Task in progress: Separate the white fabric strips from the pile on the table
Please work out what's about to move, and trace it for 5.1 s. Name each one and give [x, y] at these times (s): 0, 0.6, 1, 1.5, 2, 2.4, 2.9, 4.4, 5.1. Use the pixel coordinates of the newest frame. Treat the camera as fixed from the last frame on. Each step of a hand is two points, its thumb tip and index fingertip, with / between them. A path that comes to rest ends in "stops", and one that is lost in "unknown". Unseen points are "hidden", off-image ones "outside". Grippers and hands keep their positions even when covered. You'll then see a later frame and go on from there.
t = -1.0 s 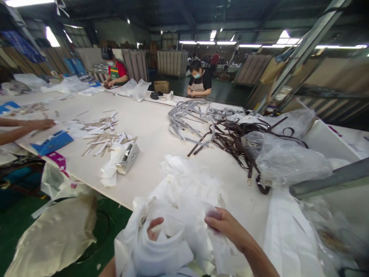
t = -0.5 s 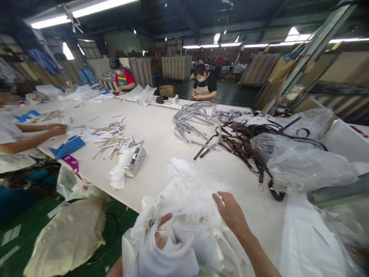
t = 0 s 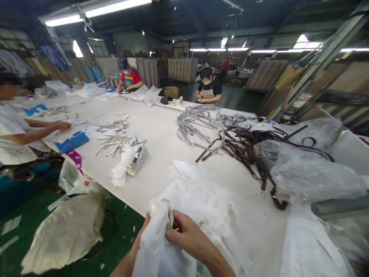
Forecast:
bundle of white fabric strips: [159, 246] [165, 234] [153, 239] [149, 246] [150, 235] [142, 234] [142, 235] [110, 218] [119, 213]
translucent white fabric strip: hidden hidden hidden hidden hidden hidden hidden [220, 263] [166, 224]
right hand: [168, 231]/[165, 226] [181, 219]/[181, 224] [160, 219]/[159, 224] [154, 229]/[158, 235] [160, 208]/[163, 215] [149, 213]/[149, 222] [159, 231]/[157, 237] [213, 232]/[212, 245] [165, 215]/[160, 221]

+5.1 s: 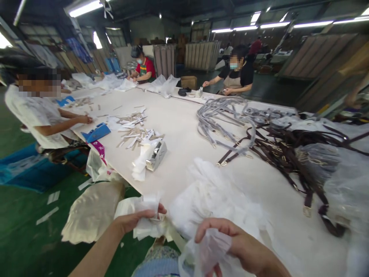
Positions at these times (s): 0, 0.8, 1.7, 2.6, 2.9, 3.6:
bundle of white fabric strips: [144, 215] [157, 229] [167, 229] [162, 225] [149, 220] [147, 221]
translucent white fabric strip: [208, 252] hidden [201, 240] [192, 255] [272, 224] [158, 226]
thin beige strap: hidden [163, 218] [181, 236] [169, 246] [201, 202] hidden
left hand: [155, 214]/[162, 210] [162, 243]/[178, 215] [181, 217]/[184, 207] [171, 206]/[176, 208] [151, 196]/[157, 196] [162, 202]/[171, 209]
right hand: [207, 242]/[197, 244] [180, 236]/[164, 216] [189, 227]/[184, 230] [183, 263]/[186, 260] [253, 205]/[246, 213] [166, 204]/[154, 201]

